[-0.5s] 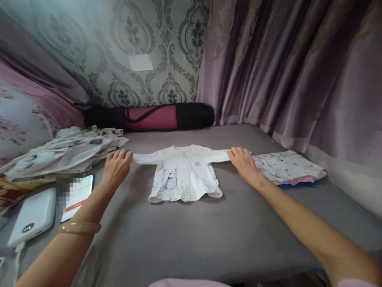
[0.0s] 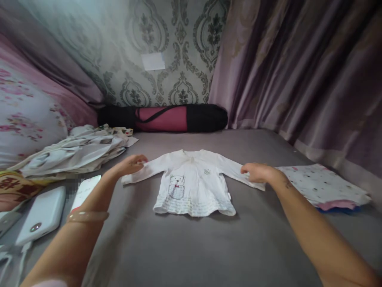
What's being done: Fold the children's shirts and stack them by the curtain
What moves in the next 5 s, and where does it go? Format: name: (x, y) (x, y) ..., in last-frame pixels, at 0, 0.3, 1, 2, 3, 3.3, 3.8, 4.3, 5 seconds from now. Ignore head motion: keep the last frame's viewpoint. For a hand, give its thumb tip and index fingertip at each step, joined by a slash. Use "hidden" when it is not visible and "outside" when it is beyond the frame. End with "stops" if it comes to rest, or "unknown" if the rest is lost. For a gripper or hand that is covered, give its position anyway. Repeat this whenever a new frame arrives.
left hand: (143, 166)/(148, 163) (165, 153)/(165, 155) (167, 152)/(166, 152) (162, 181)/(158, 178) (158, 205)/(159, 193) (152, 205)/(155, 195) (151, 208)/(157, 200) (150, 210)/(157, 200) (158, 201)/(151, 205)
right hand: (249, 174)/(240, 173) (218, 152)/(216, 153) (214, 152)/(214, 152) (226, 178)/(225, 181) (231, 206)/(227, 197) (239, 208)/(228, 196) (238, 210)/(226, 207) (238, 212)/(234, 217) (228, 196)/(233, 199)

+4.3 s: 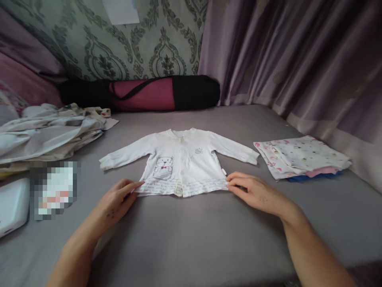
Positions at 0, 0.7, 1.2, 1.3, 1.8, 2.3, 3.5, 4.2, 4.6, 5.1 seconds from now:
left hand: (137, 194)/(145, 183) (146, 184)/(139, 189) (145, 187)/(144, 180) (145, 187)/(147, 176) (144, 186)/(146, 179) (142, 183)/(147, 176) (175, 201)/(180, 191) (184, 194)/(185, 196) (174, 172)/(179, 172) (198, 139)/(202, 137)
right hand: (232, 187)/(228, 192) (222, 173)/(226, 176) (222, 176)/(218, 166) (222, 176)/(212, 165) (221, 175)/(211, 165) (221, 174)/(211, 165) (190, 201)/(187, 191) (188, 175)/(186, 181) (193, 167)/(186, 167) (189, 165)/(183, 152)

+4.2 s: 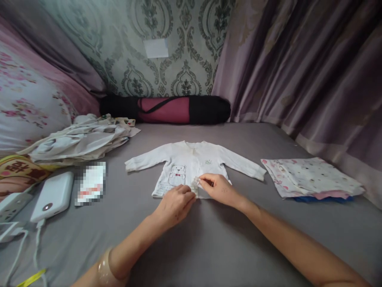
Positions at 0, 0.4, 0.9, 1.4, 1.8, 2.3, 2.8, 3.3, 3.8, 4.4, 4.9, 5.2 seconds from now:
left hand: (196, 200)/(196, 203) (188, 180)/(192, 181) (209, 152)/(212, 151) (212, 158)/(212, 150) (212, 159)/(211, 150) (145, 156)/(145, 152) (135, 153)/(134, 153) (137, 149)/(135, 150) (164, 148)/(167, 146) (172, 156)/(182, 151) (175, 156)/(182, 152) (159, 164)/(159, 166)
right hand: (200, 183)/(197, 189) (204, 177)/(198, 176) (200, 176)/(195, 163) (199, 200)/(193, 181) (200, 242)/(187, 214) (180, 174)/(171, 172) (169, 168)/(174, 158) unknown

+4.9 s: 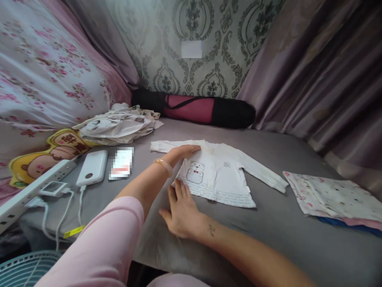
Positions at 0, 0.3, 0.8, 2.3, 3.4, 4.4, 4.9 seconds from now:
left hand: (195, 153)/(201, 150) (182, 158)/(181, 159) (179, 178)/(174, 183) (184, 185)/(187, 178) (235, 156)/(236, 152) (241, 163)/(237, 151) (229, 144)/(227, 144)
right hand: (161, 210)/(170, 186) (185, 174)/(179, 175) (183, 153)/(184, 153) (198, 160)/(196, 158) (279, 171)/(280, 172) (245, 137)/(248, 138) (245, 137)/(245, 138)

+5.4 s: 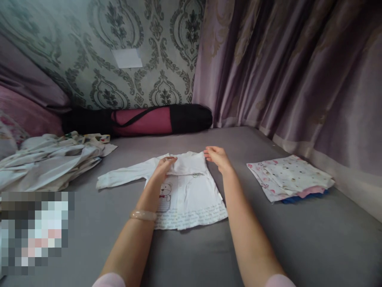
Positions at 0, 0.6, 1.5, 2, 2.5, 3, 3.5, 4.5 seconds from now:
left hand: (177, 155)/(176, 157) (174, 162)/(176, 154) (169, 158)/(168, 156) (182, 164)/(178, 158) (182, 165)/(171, 156) (177, 161)/(170, 158) (176, 161)/(168, 154) (168, 171)/(165, 162)
right hand: (207, 149)/(203, 149) (205, 156)/(206, 158) (209, 157)/(206, 158) (185, 165)/(188, 156) (195, 162)/(200, 154) (194, 160)/(198, 154) (185, 161)/(188, 153) (217, 245)/(205, 228)

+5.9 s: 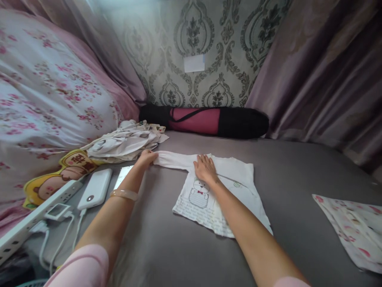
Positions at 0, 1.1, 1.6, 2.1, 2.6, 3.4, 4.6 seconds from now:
left hand: (158, 155)/(157, 154) (183, 134)/(181, 134) (204, 147)/(206, 146) (200, 166)/(200, 158) (204, 161)/(205, 155) (217, 165)/(213, 156) (191, 198)/(193, 186)
right hand: (195, 162)/(198, 156) (213, 159)/(209, 154) (237, 157)/(228, 159) (233, 168)/(232, 156) (230, 165)/(229, 158) (222, 163)/(223, 155) (209, 166)/(208, 158)

